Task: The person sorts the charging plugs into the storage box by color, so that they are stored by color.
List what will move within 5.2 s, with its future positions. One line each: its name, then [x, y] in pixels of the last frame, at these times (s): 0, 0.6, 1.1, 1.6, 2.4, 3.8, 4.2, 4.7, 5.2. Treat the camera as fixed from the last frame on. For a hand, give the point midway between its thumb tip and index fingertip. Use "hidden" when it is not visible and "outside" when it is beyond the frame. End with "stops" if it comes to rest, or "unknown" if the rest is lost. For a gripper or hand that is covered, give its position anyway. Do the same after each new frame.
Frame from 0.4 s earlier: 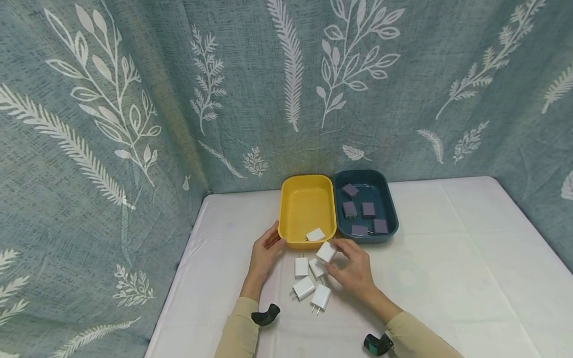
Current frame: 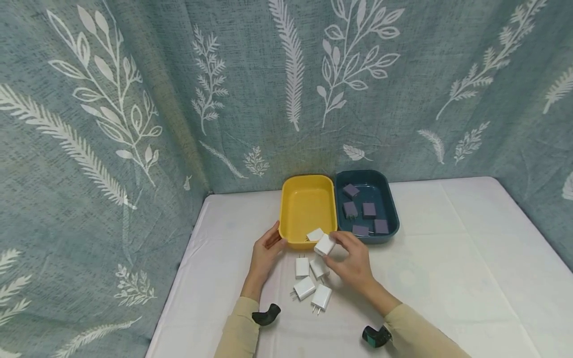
white charging plug: [324, 246] [324, 232] [323, 223] [320, 214] [314, 217] [314, 211] stops
right hand: [314, 244] [313, 231] [311, 224] [309, 214] [310, 207] [313, 231] [313, 238] [311, 249] [309, 257]

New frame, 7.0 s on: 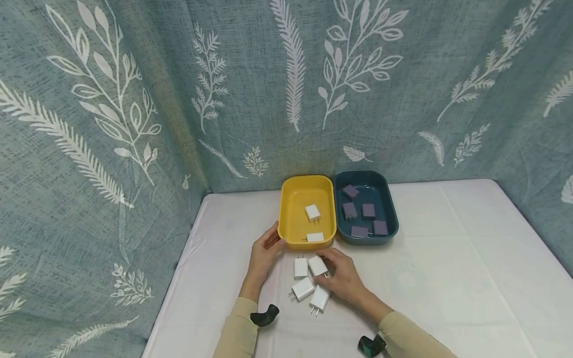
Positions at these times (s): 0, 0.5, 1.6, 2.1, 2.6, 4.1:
white charging plug: [318, 266] [317, 261] [313, 256] [311, 251] [310, 239] [296, 218]
right hand: [303, 262] [303, 258] [300, 253] [298, 248] [297, 238] [283, 217]

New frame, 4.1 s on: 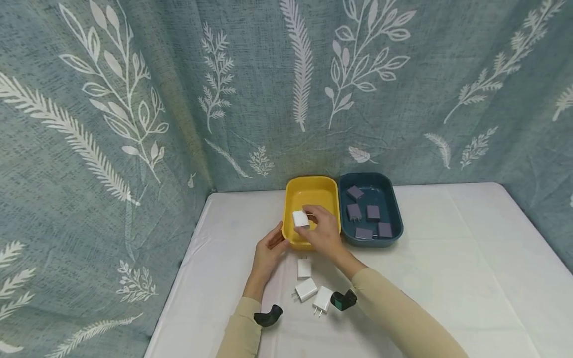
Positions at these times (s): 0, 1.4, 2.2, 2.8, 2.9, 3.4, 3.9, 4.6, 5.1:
right hand: [287, 217] [296, 233] [298, 249] [296, 258] [296, 259] [295, 262] stops

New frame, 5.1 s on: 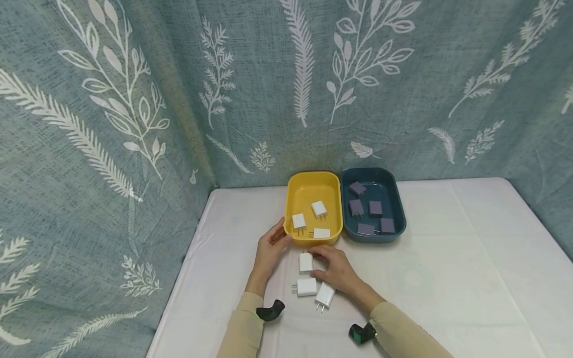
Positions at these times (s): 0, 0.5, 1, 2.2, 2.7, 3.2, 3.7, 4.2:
white charging plug: [306, 263] [307, 262] [307, 262] [303, 253] [310, 238] [316, 228] [324, 218] [328, 213]
right hand: [297, 259] [298, 259] [298, 258] [297, 249] [303, 237] [309, 227] [315, 218] [319, 212]

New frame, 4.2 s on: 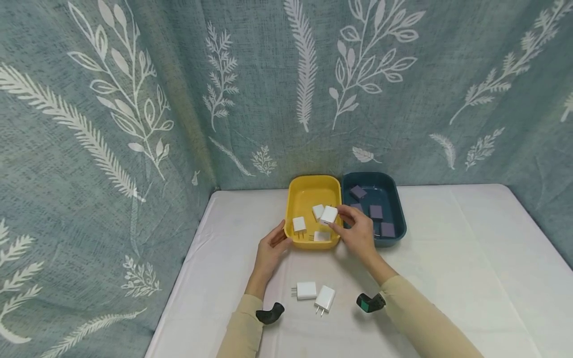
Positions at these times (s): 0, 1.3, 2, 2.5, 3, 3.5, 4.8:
right hand: [320, 215] [326, 222] [321, 236] [320, 245] [312, 257] [312, 276] [310, 292]

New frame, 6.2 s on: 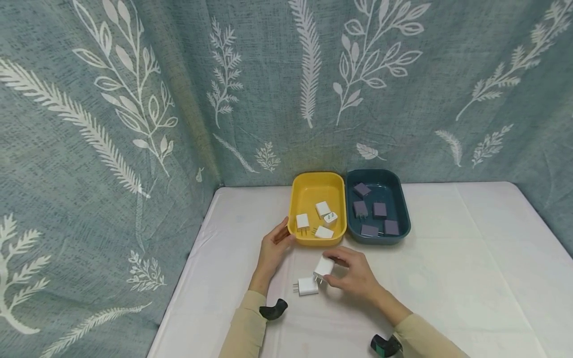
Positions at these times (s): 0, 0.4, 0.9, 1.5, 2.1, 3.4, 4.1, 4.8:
white charging plug: [324, 267] [320, 253] [317, 238] [315, 229] [311, 218] [315, 220] stops
right hand: [311, 264] [308, 251] [305, 235] [303, 226] [299, 215] [311, 217] [311, 231] [302, 252]

